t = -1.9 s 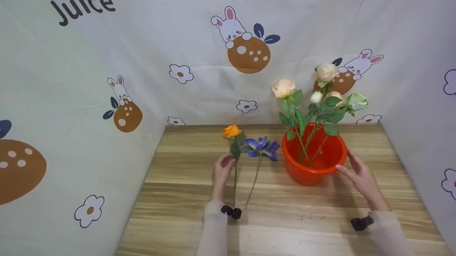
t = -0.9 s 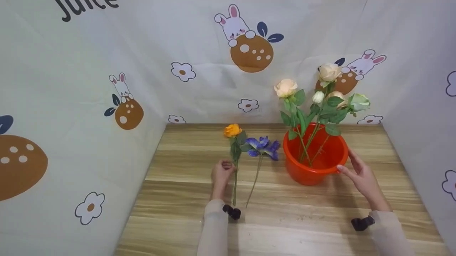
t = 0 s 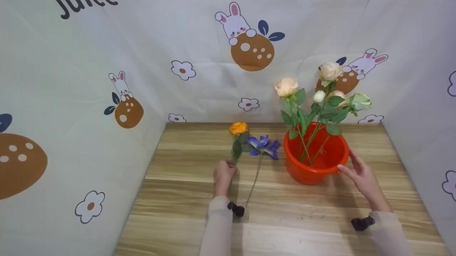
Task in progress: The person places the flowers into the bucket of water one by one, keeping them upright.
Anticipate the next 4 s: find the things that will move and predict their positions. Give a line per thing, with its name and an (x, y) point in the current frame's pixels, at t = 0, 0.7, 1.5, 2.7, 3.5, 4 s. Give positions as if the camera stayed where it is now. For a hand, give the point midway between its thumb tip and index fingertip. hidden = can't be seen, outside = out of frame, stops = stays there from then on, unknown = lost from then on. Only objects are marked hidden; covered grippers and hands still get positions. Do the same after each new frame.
orange rose: (237, 146) (235, 136) (232, 114) (257, 88) (278, 104) (283, 115)
left hand: (231, 169) (230, 161) (234, 141) (260, 115) (282, 124) (284, 132)

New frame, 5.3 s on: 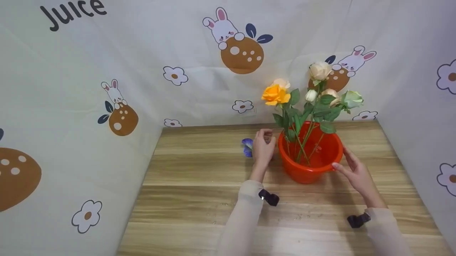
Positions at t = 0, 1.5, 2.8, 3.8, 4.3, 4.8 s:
blue-purple iris: (248, 149) (248, 149) (248, 152) (235, 125) (242, 110) (262, 110)
left hand: (270, 136) (248, 159) (250, 161) (242, 134) (251, 117) (270, 115)

